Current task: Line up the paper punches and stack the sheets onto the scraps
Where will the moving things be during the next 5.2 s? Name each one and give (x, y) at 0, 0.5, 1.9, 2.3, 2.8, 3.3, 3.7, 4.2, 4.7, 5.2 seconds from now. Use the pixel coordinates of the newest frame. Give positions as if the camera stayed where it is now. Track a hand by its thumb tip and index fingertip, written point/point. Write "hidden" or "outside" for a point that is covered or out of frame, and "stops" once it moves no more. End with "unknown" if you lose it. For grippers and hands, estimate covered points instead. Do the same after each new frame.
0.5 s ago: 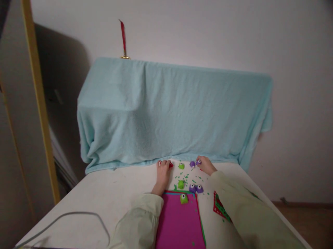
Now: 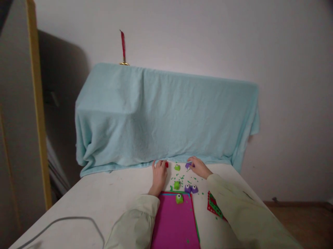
green paper punch: (180, 199) (180, 199) (180, 199) (179, 196) (174, 173) (167, 172) (160, 172) stops
green paper punch: (177, 185) (177, 185) (152, 167) stops
purple paper punch: (188, 189) (188, 189) (188, 189) (186, 184) (204, 174) stops
purple paper punch: (195, 190) (195, 190) (207, 173) stops
stack of colored paper sheets: (175, 221) (175, 221) (175, 221) (175, 221) (175, 221) (175, 221) (175, 221) (174, 220) (171, 237) (171, 240)
left hand: (164, 168)/(168, 162) (165, 167)/(168, 165) (156, 167)/(152, 164) (179, 204)/(180, 193) (170, 178)/(170, 175) (163, 169)/(164, 169) (164, 173)/(163, 173) outside/(163, 225) outside/(164, 246) outside

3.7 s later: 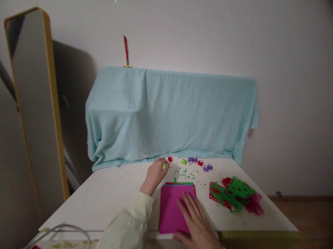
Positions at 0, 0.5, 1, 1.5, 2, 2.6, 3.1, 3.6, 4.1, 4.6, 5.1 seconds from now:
stack of colored paper sheets: (178, 207) (178, 207) (176, 221) (176, 223) (182, 210) (177, 179) (144, 198) (145, 201) (146, 201) (153, 192) (155, 211)
left hand: (168, 165)/(167, 166) outside/(168, 210) (156, 243)/(170, 227) outside/(167, 238) (162, 218)/(165, 206) (161, 192)/(163, 185) (131, 197)/(130, 193) (133, 202)/(131, 190) (134, 205)/(133, 193) (133, 198)/(135, 190) (113, 200)/(111, 194)
right hand: (177, 235)/(178, 203) (183, 224)/(190, 201) outside/(191, 218) outside/(190, 230) (214, 210)/(195, 199) (193, 192)/(190, 184) (153, 204)/(157, 194) unknown

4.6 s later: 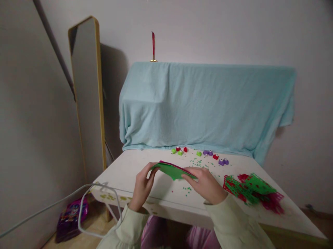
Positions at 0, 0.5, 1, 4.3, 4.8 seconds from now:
stack of colored paper sheets: (173, 170) (173, 186) (239, 193) (202, 149) (208, 155)
tiny green paper confetti: (199, 163) (199, 163) (199, 163) (199, 163) (192, 161)
left hand: (158, 170)/(159, 165) (142, 171)/(140, 167) (149, 175)/(147, 170) (151, 179)/(150, 177) (151, 179)/(150, 177)
right hand: (184, 175)/(180, 172) (182, 182)/(180, 180) (251, 201)/(251, 193) (211, 153)/(209, 151) (215, 157)/(214, 155)

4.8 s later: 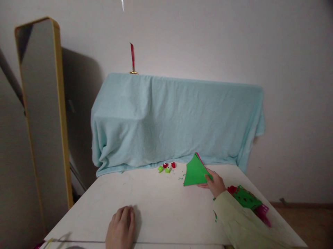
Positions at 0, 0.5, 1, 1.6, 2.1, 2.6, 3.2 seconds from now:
stack of colored paper sheets: (197, 172) (186, 174) (221, 185) (222, 189) (185, 185) (238, 190) (235, 187)
tiny green paper confetti: (182, 178) (183, 179) (185, 180) (185, 180) (200, 192) (216, 206) (215, 210)
right hand: (205, 174)/(203, 170) (196, 175)/(193, 169) (232, 190)/(229, 184) (236, 192)/(231, 186) (193, 184)/(192, 180) (252, 200)/(249, 193) (246, 193)/(241, 189)

